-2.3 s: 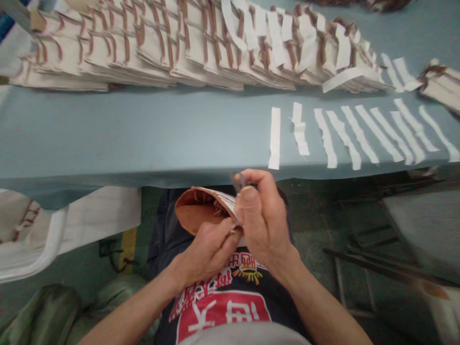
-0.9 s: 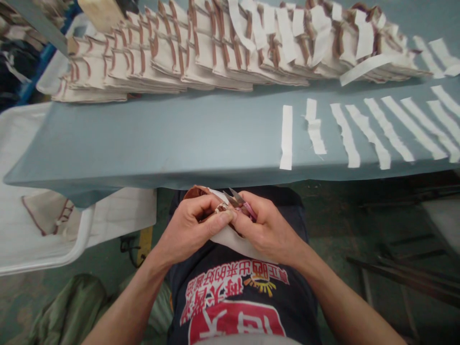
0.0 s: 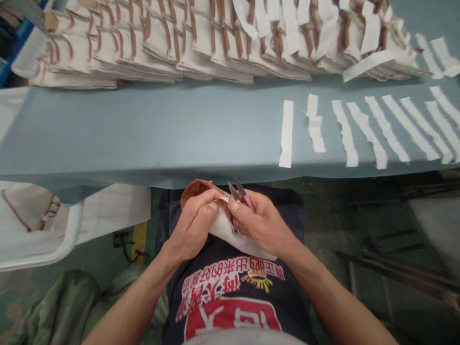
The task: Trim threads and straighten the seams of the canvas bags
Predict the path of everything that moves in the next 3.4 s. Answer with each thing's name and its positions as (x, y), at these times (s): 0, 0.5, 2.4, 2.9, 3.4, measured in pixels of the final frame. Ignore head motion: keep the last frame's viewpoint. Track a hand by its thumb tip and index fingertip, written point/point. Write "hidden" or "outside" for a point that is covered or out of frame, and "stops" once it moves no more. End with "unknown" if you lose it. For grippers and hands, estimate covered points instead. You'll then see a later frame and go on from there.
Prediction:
cream canvas bag with brown lining: (221, 220) (223, 222) hidden hidden (227, 154)
pink thread snips: (243, 196) (247, 195) (237, 118) (243, 108) (258, 107)
right hand: (223, 200)/(237, 215) (228, 203)/(236, 208) (238, 119)/(240, 114) (245, 112)/(243, 102) (257, 112)/(253, 106)

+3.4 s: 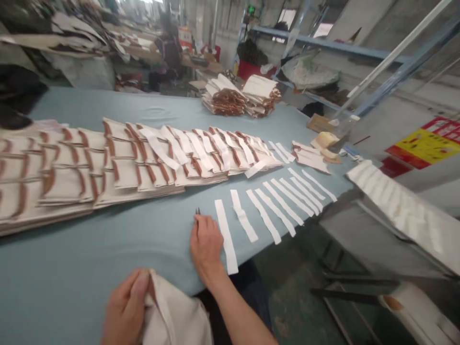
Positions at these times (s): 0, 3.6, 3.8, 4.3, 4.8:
cream canvas bag with brown lining: (172, 314) hidden outside outside outside
pink thread snips: (198, 215) (208, 223) stops
white fabric strip: (158, 149) (112, 299) outside outside outside
right hand: (197, 225)/(192, 219) (13, 307)/(76, 307) outside outside outside

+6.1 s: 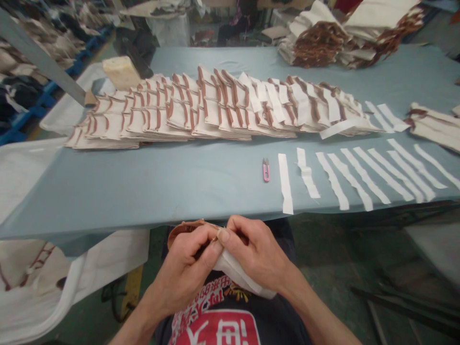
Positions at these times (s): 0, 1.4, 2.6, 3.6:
cream canvas bag with brown lining: (226, 259) (186, 289) (192, 298) (183, 315)
white fabric strip: (237, 266) (196, 310) (193, 312) outside
left hand: (220, 238)/(222, 257) (184, 250)/(180, 264) (180, 266)/(160, 284) (124, 290)/(89, 328)
right hand: (217, 233)/(234, 249) (181, 266)/(214, 256) (200, 261)/(203, 269) (227, 230)/(221, 236)

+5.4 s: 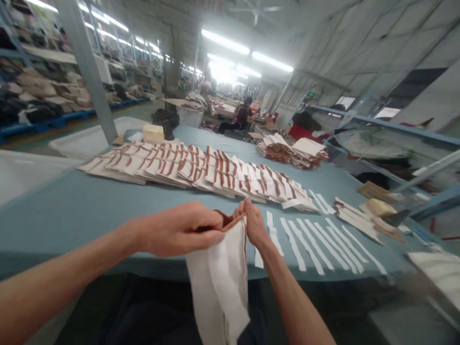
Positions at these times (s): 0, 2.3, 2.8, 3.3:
cream canvas bag with brown lining: (218, 280) (164, 286) (166, 282) (229, 284)
white fabric strip: (229, 287) hidden hidden (179, 270)
right hand: (230, 200)/(227, 206) (191, 315)/(205, 281) (201, 309)/(215, 268) (223, 237)/(212, 237)

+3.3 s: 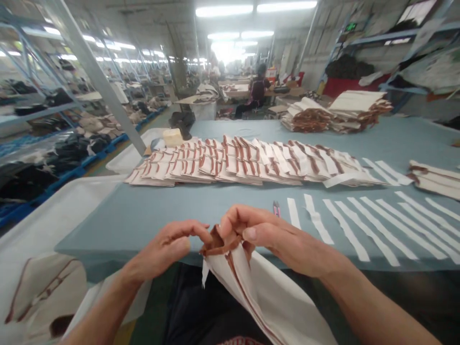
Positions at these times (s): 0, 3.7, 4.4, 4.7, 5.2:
cream canvas bag with brown lining: (259, 292) (233, 217) (225, 274) (231, 280) (227, 298)
white fabric strip: (262, 156) (228, 159) (240, 233) (243, 227) (251, 233)
left hand: (200, 242)/(208, 251) (228, 200)/(233, 209) (233, 227)/(228, 249) (234, 232)/(231, 253) (229, 252)/(231, 244)
right hand: (241, 241)/(229, 241) (232, 170)/(232, 179) (234, 234)/(231, 238) (235, 229)/(237, 242) (249, 231)/(253, 249)

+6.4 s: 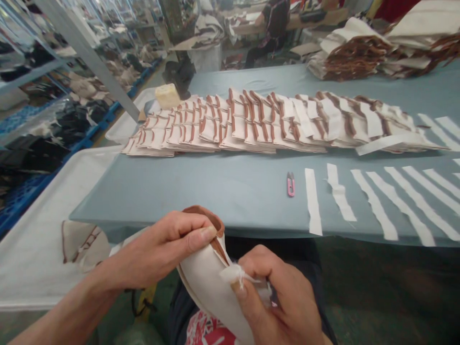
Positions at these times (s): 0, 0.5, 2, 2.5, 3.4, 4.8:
cream canvas bag with brown lining: (212, 283) (207, 281) (204, 269) (204, 254) (275, 301) (260, 284)
white fabric strip: (237, 278) (229, 269) (222, 239) (223, 231) (276, 262) (256, 257)
left hand: (220, 231)/(220, 264) (220, 230)/(209, 264) (209, 215)/(211, 246) (209, 213)/(207, 243) (267, 243)/(262, 271) (244, 253)/(246, 259)
right hand: (240, 273)/(242, 289) (226, 274)/(220, 282) (216, 230)/(223, 247) (219, 221)/(219, 230) (267, 251)/(272, 261) (246, 247)/(250, 255)

